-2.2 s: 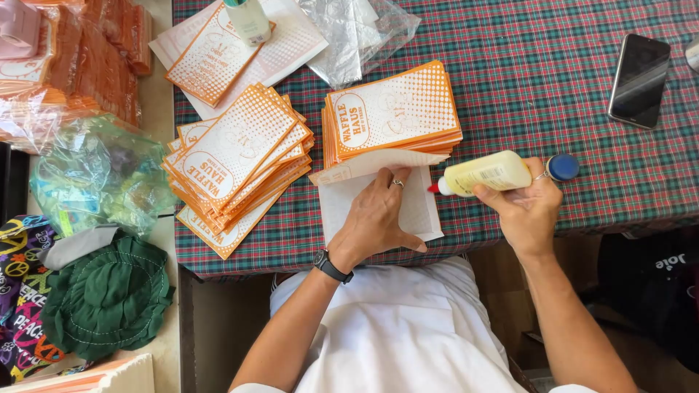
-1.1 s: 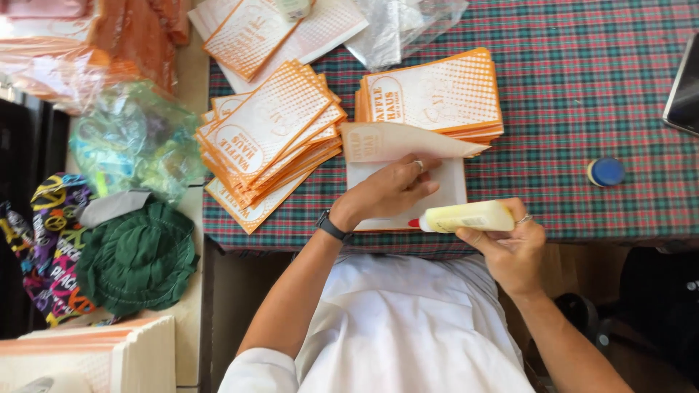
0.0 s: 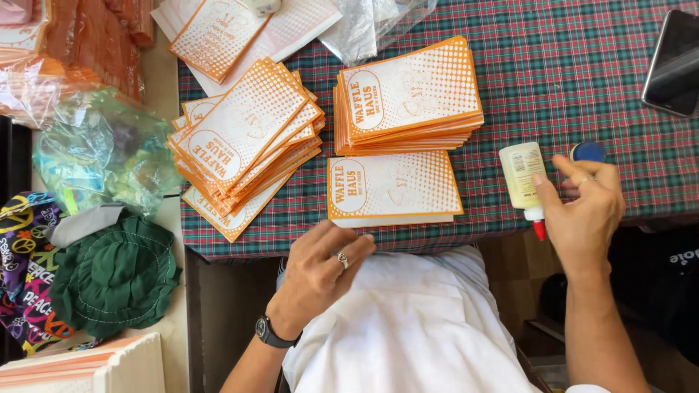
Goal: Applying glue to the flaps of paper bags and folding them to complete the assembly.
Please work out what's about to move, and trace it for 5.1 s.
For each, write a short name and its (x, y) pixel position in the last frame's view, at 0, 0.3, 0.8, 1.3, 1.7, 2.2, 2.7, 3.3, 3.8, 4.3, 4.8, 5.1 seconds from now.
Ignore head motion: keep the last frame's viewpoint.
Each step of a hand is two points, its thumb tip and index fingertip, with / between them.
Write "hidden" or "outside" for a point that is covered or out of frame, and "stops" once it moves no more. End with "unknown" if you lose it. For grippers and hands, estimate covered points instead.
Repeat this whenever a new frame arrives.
glue bottle with red nozzle: (524, 179) (526, 176) (526, 176) (526, 176) (526, 176) (526, 176) (526, 176) (526, 176) (526, 176) (523, 179) (556, 174) (534, 180)
orange and white Waffle Haus paper bag: (394, 188) (393, 188) (392, 187) (392, 187) (391, 187) (390, 189) (383, 189) (241, 125) (258, 125) stops
orange and white Waffle Haus paper bag: (411, 90) (411, 90) (411, 90) (411, 90) (411, 90) (411, 90) (413, 87) (405, 186) (402, 195) stops
left hand: (368, 244)/(368, 244) (359, 229)/(364, 226) (355, 225)/(364, 217) (356, 228)/(363, 223) (391, 213)/(381, 210) (345, 188)/(338, 160) (363, 187)/(324, 158) (222, 165)/(235, 123) (420, 205)/(413, 209) (431, 208)/(416, 220) (420, 185)/(413, 191) (397, 189)/(417, 175)
right hand: (539, 177)/(560, 157) (452, 217)/(443, 219) (446, 215)/(438, 216) (443, 217)/(439, 195) (449, 219)/(439, 153) (444, 221)/(437, 153) (460, 140)/(462, 124) (429, 216)/(416, 202) (479, 181)/(482, 167) (514, 181)/(553, 146) (555, 180)/(564, 154) (543, 179)/(560, 156)

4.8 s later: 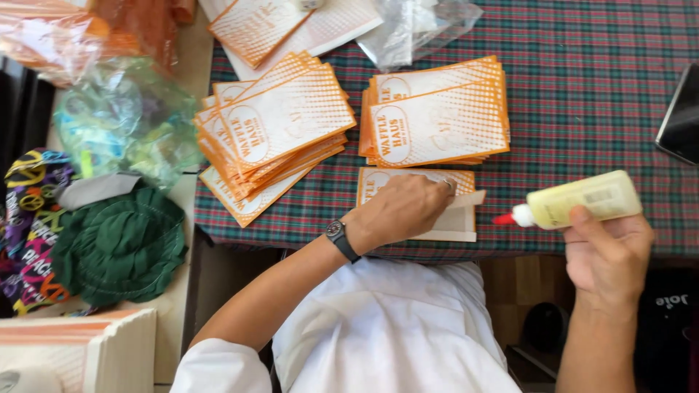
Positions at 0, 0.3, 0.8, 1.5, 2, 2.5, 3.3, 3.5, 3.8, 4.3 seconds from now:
glue bottle with red nozzle: (579, 203) (555, 206) (550, 196) stops
left hand: (443, 197)/(435, 202) (420, 197)/(443, 187) (427, 234)/(435, 233) (373, 210)/(380, 212) (370, 220)/(369, 219) (377, 233)/(377, 211) (380, 234)/(375, 216) (381, 236)/(374, 217) (383, 238)/(379, 206) (381, 235)/(382, 204)
right hand: (578, 209)/(588, 185) (565, 206)/(582, 186) (510, 217)/(506, 224) (401, 258)/(393, 238) (377, 262)/(371, 231) (379, 262)/(371, 236) (390, 260)/(381, 236) (394, 260)/(383, 236) (434, 262)/(427, 232) (459, 257)/(466, 228)

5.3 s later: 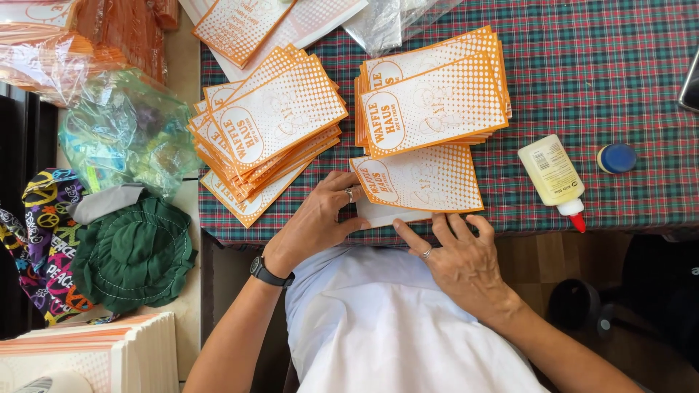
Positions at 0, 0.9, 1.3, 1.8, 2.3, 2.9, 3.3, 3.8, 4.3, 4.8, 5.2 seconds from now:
glue bottle with red nozzle: (552, 175) (552, 175) (552, 175) (577, 170) (547, 169) (533, 155) (551, 201) (531, 209) (429, 218) (558, 174) (556, 171)
left hand: (374, 227)/(378, 186) (378, 218)/(377, 158) (449, 190)/(449, 164) (439, 192)/(447, 200) (467, 225)/(447, 188) (464, 227)/(445, 177) (464, 231)/(434, 209) (433, 222)/(446, 178) (430, 157)/(443, 179) (438, 258)/(445, 242) (384, 231)/(385, 224)
right hand: (414, 246)/(396, 221) (464, 242)/(469, 212) (549, 181)/(549, 181) (570, 180)/(587, 154) (535, 180)/(567, 166) (523, 163)/(552, 157) (547, 212)/(571, 192) (525, 219)/(550, 208) (408, 232)/(428, 211) (563, 172)/(574, 157) (546, 177)/(536, 191)

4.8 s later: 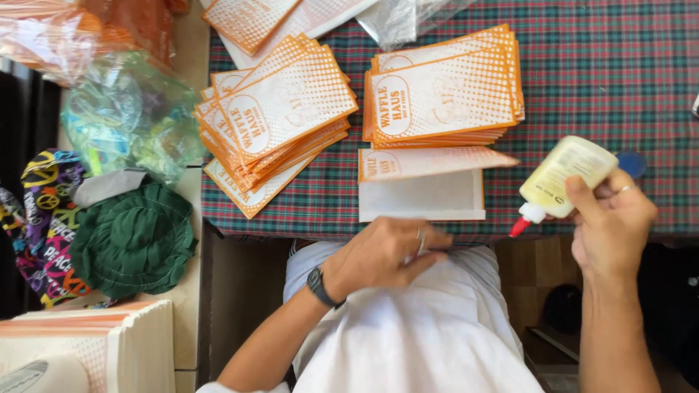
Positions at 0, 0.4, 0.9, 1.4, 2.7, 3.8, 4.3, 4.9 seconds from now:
orange and white Waffle Haus paper bag: (424, 183) (428, 185) (424, 183) (425, 185) (423, 190) (280, 108) stops
orange and white Waffle Haus paper bag: (442, 97) (442, 97) (442, 97) (442, 97) (442, 97) (424, 196) (428, 193) (431, 192)
left hand: (442, 258)/(450, 243) (388, 228)/(390, 222) (384, 224)/(392, 218) (381, 223)/(387, 221) (408, 232)/(364, 154) (355, 157)/(311, 122) (412, 228)/(416, 198) (455, 245)/(462, 242)
right hand: (571, 177)/(583, 162) (555, 181)/(544, 195) (480, 215)/(472, 217) (473, 218)/(470, 159) (495, 220)/(476, 158) (468, 226)/(458, 207) (520, 217)/(511, 186) (485, 197)/(457, 189)

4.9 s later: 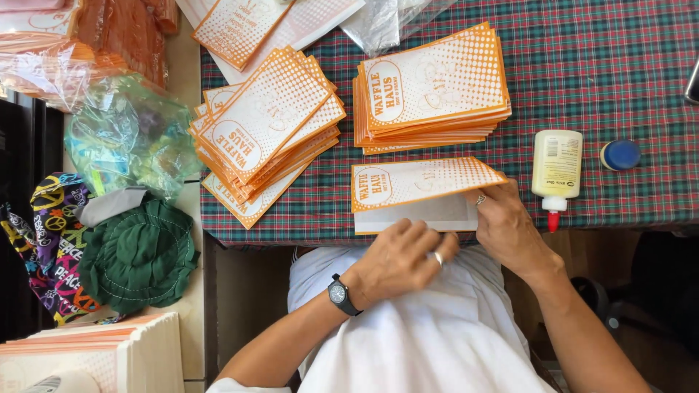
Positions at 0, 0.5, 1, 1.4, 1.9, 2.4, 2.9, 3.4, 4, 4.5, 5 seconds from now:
orange and white Waffle Haus paper bag: (423, 192) (436, 182) (431, 185) (431, 184) (431, 184) (431, 184) (427, 183) (428, 184) (429, 185) (422, 154) (416, 152)
left hand: (447, 244)/(455, 240) (387, 197)/(394, 200) (391, 218)/(397, 194) (395, 231)/(389, 201) (390, 234)/(394, 195) (389, 239)/(398, 191) (397, 235)/(423, 213) (386, 229)/(407, 227) (392, 226)/(405, 206) (410, 194)/(405, 146) (451, 200)/(441, 160)
right hand: (478, 194)/(450, 188) (405, 240)/(399, 228) (389, 251)/(379, 228) (393, 248)/(381, 228) (399, 245)/(383, 230) (456, 243)/(456, 216) (434, 251)/(419, 220) (486, 240)/(507, 216) (400, 253)/(398, 224) (397, 248)/(380, 237) (541, 178)/(564, 147)

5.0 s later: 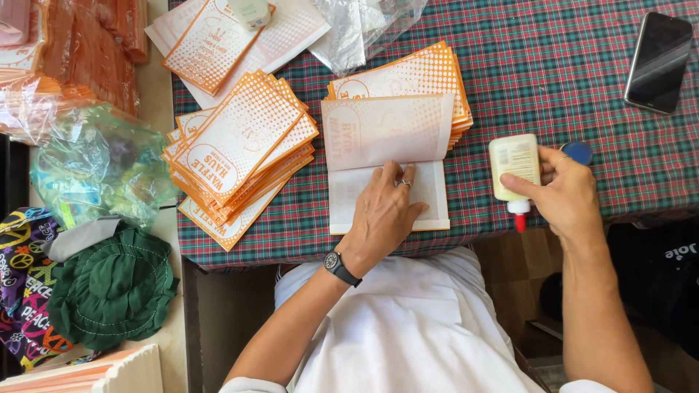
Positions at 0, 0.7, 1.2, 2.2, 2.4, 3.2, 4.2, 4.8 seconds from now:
glue bottle with red nozzle: (516, 171) (497, 167) (500, 188) (426, 221) (389, 223) (533, 163) stops
orange and white Waffle Haus paper bag: (388, 164) (387, 166) (386, 166) (384, 168) (384, 168) (393, 192) (389, 197) (389, 199)
left hand: (424, 207)/(411, 170) (436, 235)/(417, 178) (435, 249)/(417, 178) (404, 182)/(400, 199) (393, 164)/(405, 191) (398, 190)/(401, 143) (369, 235)/(376, 228) (369, 245)/(370, 225)
right hand: (504, 180)/(523, 150) (483, 176)/(509, 164) (488, 200)/(509, 184) (412, 235)/(432, 216) (372, 237)/(388, 216) (544, 158)/(564, 136) (447, 224)/(437, 222) (450, 228)/(433, 176)

